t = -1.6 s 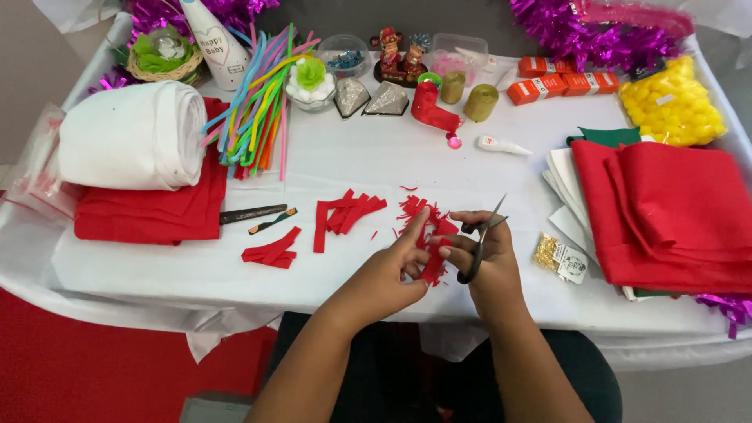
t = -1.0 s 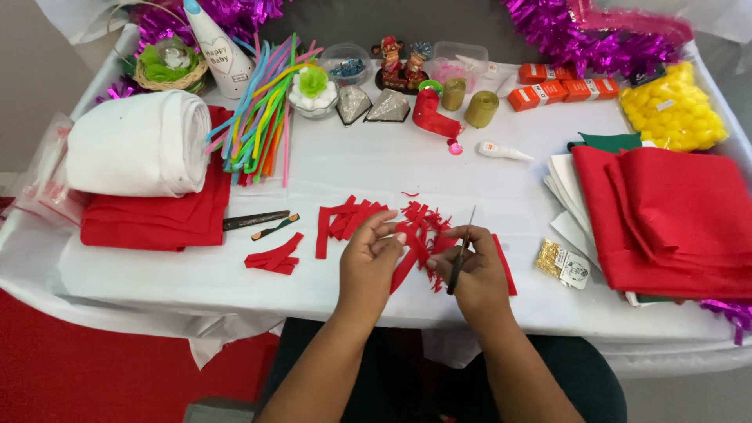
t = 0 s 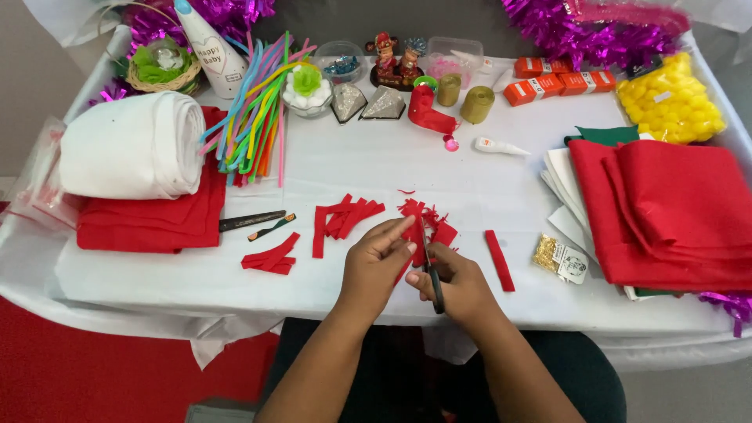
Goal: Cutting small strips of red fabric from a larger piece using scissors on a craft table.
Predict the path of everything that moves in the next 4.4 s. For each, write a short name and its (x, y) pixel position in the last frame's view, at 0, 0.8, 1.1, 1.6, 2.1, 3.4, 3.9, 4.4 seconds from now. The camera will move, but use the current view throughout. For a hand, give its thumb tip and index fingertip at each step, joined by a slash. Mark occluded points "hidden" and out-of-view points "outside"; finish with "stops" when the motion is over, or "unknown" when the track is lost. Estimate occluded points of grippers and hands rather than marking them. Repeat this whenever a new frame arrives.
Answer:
black-handled scissors: (431, 268) (432, 267) (430, 267) (428, 265) (428, 265) (447, 240) stops
red felt strip: (415, 237) (416, 237) (416, 237) (415, 236) (413, 234) (305, 236) stops
left hand: (409, 247)/(408, 216) (409, 246)/(408, 215) (410, 248)/(409, 217) (410, 249)/(409, 218) (407, 246)/(404, 213) outside unknown
right hand: (406, 275)/(414, 265) (406, 271)/(414, 268) (406, 270)/(414, 269) (404, 272)/(412, 265) (404, 270)/(414, 264) (421, 241)/(436, 240) stops

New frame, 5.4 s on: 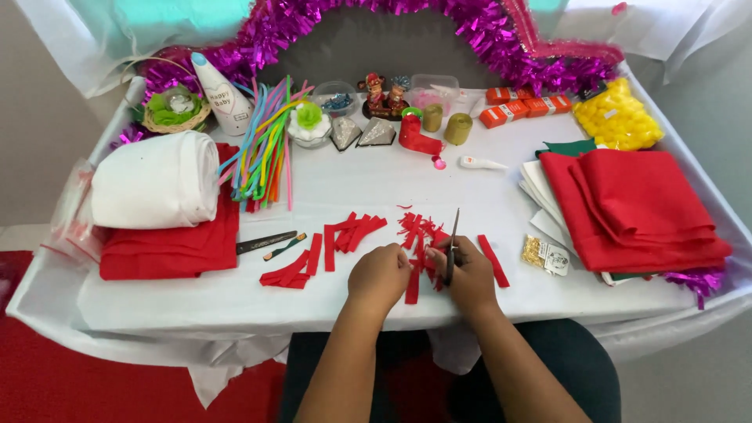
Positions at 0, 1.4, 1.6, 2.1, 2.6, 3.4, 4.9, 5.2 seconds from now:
black-handled scissors: (452, 248) (466, 281) (477, 280) (420, 286) (458, 251) (434, 286) (427, 298) (424, 296)
red felt strip: (414, 280) (400, 244) (400, 245) (412, 250) (406, 248) stops
left hand: (406, 269)/(402, 271) (403, 258)/(393, 222) (404, 259)/(394, 223) (413, 259)/(409, 233) (408, 256)/(399, 228) stops
right hand: (427, 253)/(435, 249) (436, 301)/(452, 249) (446, 302)/(458, 247) (421, 303)/(423, 252) (456, 263)/(451, 241) (427, 298)/(422, 277) (416, 306)/(413, 292) (414, 308)/(412, 292)

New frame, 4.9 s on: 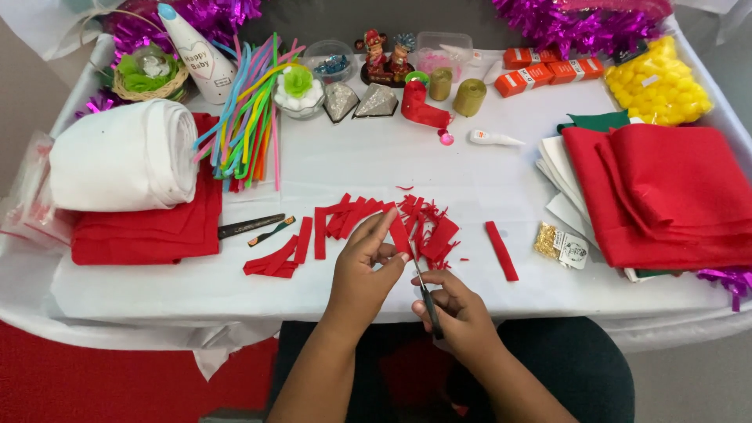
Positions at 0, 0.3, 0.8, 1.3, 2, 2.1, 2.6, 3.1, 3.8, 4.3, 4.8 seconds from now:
black-handled scissors: (424, 291) (422, 289) (422, 292) (430, 288) (430, 282) (437, 280) (435, 283) (434, 282) (446, 273) (436, 282) (487, 258)
red felt strip: (399, 234) (399, 234) (396, 235) (413, 247) (413, 246) (411, 245) (422, 253) (422, 253) (417, 248) (421, 252) (430, 262)
left hand: (402, 258)/(393, 208) (401, 257)/(393, 208) (399, 257)/(390, 208) (412, 270)/(412, 217) (413, 267)/(411, 216) (412, 266)/(408, 215) (420, 275)/(422, 224) (422, 276)/(425, 225) (417, 272)/(415, 218) (419, 275)/(420, 220) (424, 286)/(431, 231)
right hand: (412, 302)/(410, 284) (410, 303)/(408, 284) (411, 303)/(410, 288) (420, 299)/(418, 283) (418, 294)/(420, 277) (423, 289)/(423, 274) (425, 292)/(423, 275) (425, 291)/(425, 274) (435, 283)/(433, 266) (427, 290)/(425, 271) (444, 276)/(474, 246)

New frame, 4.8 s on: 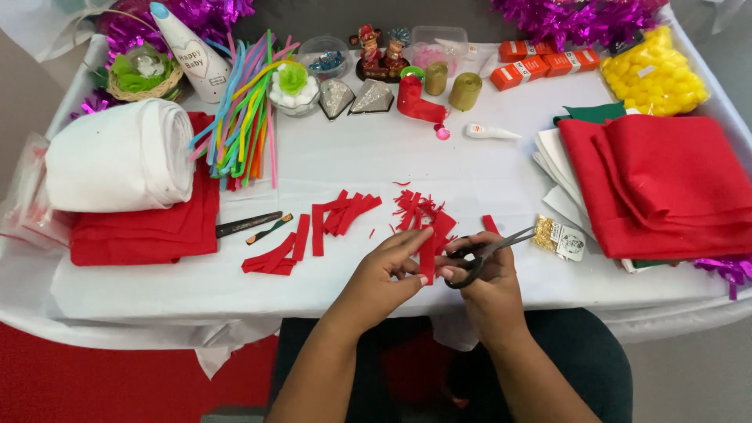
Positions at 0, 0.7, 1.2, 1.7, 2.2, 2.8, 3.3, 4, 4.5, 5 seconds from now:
black-handled scissors: (484, 251) (495, 247) (463, 259) (472, 255) (491, 254) (433, 285) (430, 292) stops
red felt strip: (428, 256) (438, 287) (426, 288) (429, 283) (448, 263) (385, 230) (397, 237) stops
left hand: (422, 280)/(428, 226) (419, 299)/(448, 250) (401, 279)/(421, 242) (418, 265)/(424, 230) (437, 270)/(442, 245) (392, 246)/(380, 206) (403, 257)/(394, 210) (401, 257)/(394, 210) (400, 257)/(392, 209) (396, 257)/(387, 208)
right hand: (442, 270)/(472, 240) (452, 260)/(484, 235) (432, 284)/(452, 252) (438, 277)/(459, 247) (449, 263)/(480, 243) (417, 302)/(423, 285) (412, 307)/(419, 290) (410, 307)/(418, 290) (408, 306)/(417, 288) (408, 309)/(418, 294)

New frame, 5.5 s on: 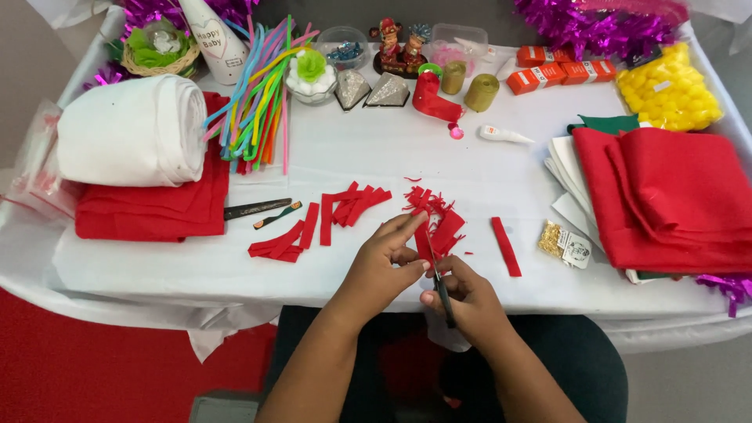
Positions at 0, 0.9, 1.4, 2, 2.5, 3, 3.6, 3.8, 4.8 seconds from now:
black-handled scissors: (439, 282) (436, 278) (444, 276) (446, 277) (450, 277) (444, 276) (444, 278) (444, 278) (481, 266)
red felt strip: (423, 241) (421, 239) (432, 246) (433, 248) (438, 252) (431, 255) (432, 257) (432, 257) (427, 248)
left hand: (423, 264)/(425, 211) (423, 261)/(421, 209) (432, 270)/(438, 215) (432, 274)/(436, 216) (433, 278)/(440, 222) (425, 244)/(429, 216) (424, 248)/(429, 223) (423, 248)/(427, 222) (426, 252)/(423, 218)
right hand: (420, 294)/(430, 281) (416, 292)/(428, 277) (424, 286)/(438, 273) (425, 287)/(435, 269) (428, 286)/(441, 267) (421, 293)/(435, 272) (420, 294)/(436, 275) (421, 292)/(436, 275) (437, 275)/(470, 250)

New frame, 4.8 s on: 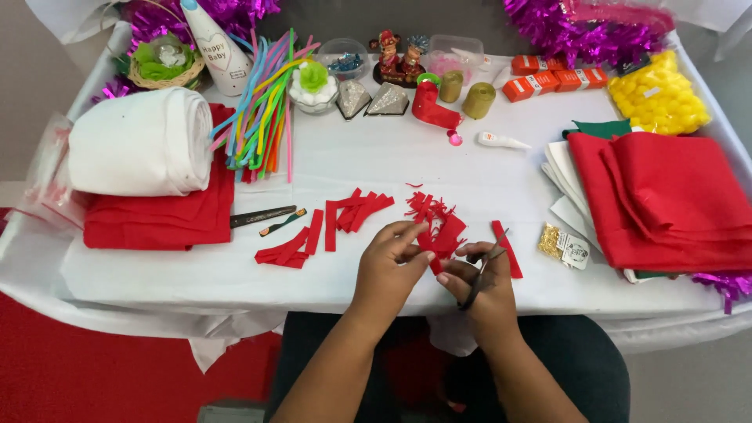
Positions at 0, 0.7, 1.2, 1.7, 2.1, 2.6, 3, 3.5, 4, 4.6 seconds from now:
black-handled scissors: (483, 268) (500, 256) (487, 261) (481, 263) (484, 275) (476, 271) (484, 271) (482, 273) (457, 269) (430, 282)
red felt strip: (430, 251) (417, 237) (414, 224) (399, 245) (446, 278) (428, 272) (442, 257) (417, 239) (410, 233) (405, 229)
left hand: (429, 255)/(425, 222) (420, 257)/(408, 206) (410, 255)/(404, 201) (397, 240)/(392, 214) (436, 294)/(447, 249) (432, 275)/(438, 248) (430, 258)/(438, 244) (415, 252)/(415, 220) (409, 248)/(403, 212) (409, 250)/(400, 210)
right hand: (440, 278)/(471, 253) (459, 268)/(485, 243) (452, 266)/(473, 243) (453, 271)/(466, 242) (445, 278)/(469, 246) (444, 282)/(461, 253) (449, 272)/(474, 250) (441, 288)/(467, 239) (448, 282)/(448, 247) (424, 295)/(422, 271)

